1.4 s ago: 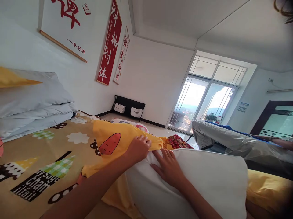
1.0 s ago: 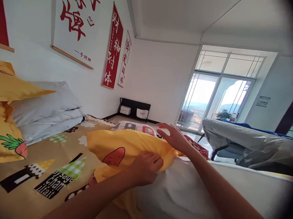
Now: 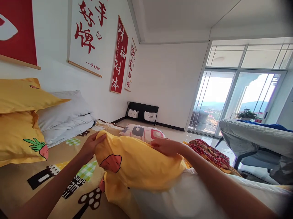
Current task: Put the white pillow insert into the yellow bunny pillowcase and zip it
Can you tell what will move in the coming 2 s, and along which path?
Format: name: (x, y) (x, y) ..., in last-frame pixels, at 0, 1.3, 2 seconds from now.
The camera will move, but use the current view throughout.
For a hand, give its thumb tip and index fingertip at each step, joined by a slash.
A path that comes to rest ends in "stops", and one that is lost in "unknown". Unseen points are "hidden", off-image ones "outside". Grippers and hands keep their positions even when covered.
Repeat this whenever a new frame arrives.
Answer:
yellow bunny and carrot pillowcase: (137, 167) (150, 162) (142, 160)
white pillow insert: (201, 195) (216, 201) (204, 190)
left hand: (107, 135)/(108, 137) (130, 120)/(129, 123) (133, 127)/(133, 132)
right hand: (152, 148)/(160, 151) (179, 139)/(186, 147) (174, 143)/(171, 146)

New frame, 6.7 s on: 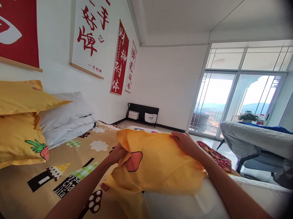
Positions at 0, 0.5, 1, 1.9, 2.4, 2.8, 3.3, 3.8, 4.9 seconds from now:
yellow bunny and carrot pillowcase: (151, 167) (154, 175) (144, 172) (142, 170) (141, 170) (145, 170) (143, 170) (140, 171) (142, 174)
white pillow insert: (206, 198) (215, 206) (210, 203) (202, 196) (196, 192) (198, 196) (202, 198) (202, 195) (210, 200)
left hand: (132, 149)/(134, 148) (130, 147)/(131, 146) (124, 146)/(125, 147) (124, 148)/(123, 150) (122, 162)/(118, 169) (127, 149)/(128, 137) (131, 134)/(131, 137) (134, 138)/(133, 138) (131, 130)/(128, 131)
right hand: (170, 135)/(174, 143) (179, 142)/(186, 150) (173, 152)/(175, 158) (176, 158)/(174, 161) (173, 150)/(176, 156) (174, 146)/(181, 153) (176, 146)/(179, 154) (163, 158)/(162, 159) (194, 152)/(187, 148)

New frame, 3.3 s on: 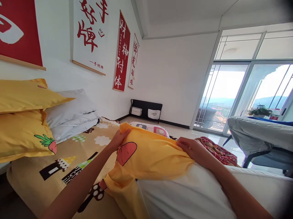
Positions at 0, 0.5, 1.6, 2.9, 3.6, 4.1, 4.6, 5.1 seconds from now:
yellow bunny and carrot pillowcase: (143, 163) (140, 165) (142, 167) (133, 163) (136, 169) (138, 165) (144, 171) (143, 168)
white pillow insert: (199, 192) (198, 189) (208, 194) (196, 195) (191, 191) stops
left hand: (132, 129)/(132, 132) (134, 133)/(134, 133) (130, 125)/(128, 126) (124, 124)/(121, 123) (121, 129)/(120, 126) (119, 126)/(119, 123) (143, 150)/(138, 145) (140, 141)/(139, 147)
right hand: (176, 141)/(180, 149) (162, 153)/(161, 153) (195, 147)/(188, 143) (198, 163)/(181, 149) (154, 128)/(151, 124) (153, 124)/(155, 131) (156, 128)/(158, 135) (152, 130)/(151, 135)

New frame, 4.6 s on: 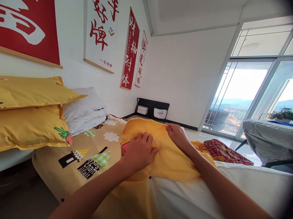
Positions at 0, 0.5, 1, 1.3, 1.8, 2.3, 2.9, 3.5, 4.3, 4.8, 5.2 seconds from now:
yellow bunny and carrot pillowcase: (156, 167) (154, 165) (152, 167) (149, 161) (148, 165) (150, 164) (152, 166) stops
left hand: (155, 147)/(149, 142) (152, 138)/(152, 144) unknown
right hand: (167, 127)/(169, 134) (163, 129)/(161, 134) (164, 129)/(162, 134) (167, 132)/(167, 135) (160, 135)/(160, 139) (165, 130)/(165, 135) (149, 119)/(148, 122) (150, 123)/(150, 129) (152, 121)/(153, 128) (155, 125)/(157, 131) (155, 126)/(157, 131)

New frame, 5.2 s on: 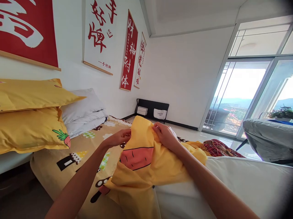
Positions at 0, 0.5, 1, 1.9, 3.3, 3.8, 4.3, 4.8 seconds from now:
yellow bunny and carrot pillowcase: (151, 169) (151, 169) (149, 168) (141, 163) (158, 145) (143, 147) (142, 143) (159, 132)
white pillow insert: (215, 190) (215, 190) (215, 190) (205, 189) outside (237, 208) (224, 199) (225, 186)
left hand: (134, 138)/(133, 139) (133, 135)/(131, 139) (136, 142)/(138, 141) (127, 143)/(128, 141) (162, 87)/(153, 90) (141, 112)/(136, 113) (138, 108)/(137, 113) (162, 77)/(156, 87)
right hand: (153, 127)/(155, 132) (152, 131)/(151, 131) (147, 128)/(140, 123) (169, 148)/(169, 143) (233, 138)/(229, 139) (211, 160)/(204, 156) (143, 211)/(141, 198) outside/(165, 212)

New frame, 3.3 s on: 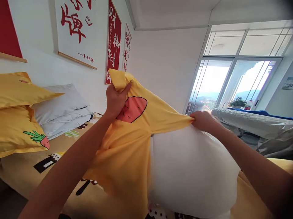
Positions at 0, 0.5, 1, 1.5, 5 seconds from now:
yellow bunny and carrot pillowcase: (135, 134) (124, 138) (124, 134) (135, 122) (139, 158)
white pillow insert: (190, 167) (182, 167) (174, 163) (166, 151) (159, 155)
left hand: (132, 81)/(127, 84) (120, 106)/(117, 107) (118, 102)/(117, 107) (131, 72)/(130, 81) (114, 128)/(109, 135)
right hand: (193, 122)/(191, 122) (177, 140)/(173, 138) (127, 191)/(125, 181) (144, 192)/(143, 187) (145, 154)/(137, 146)

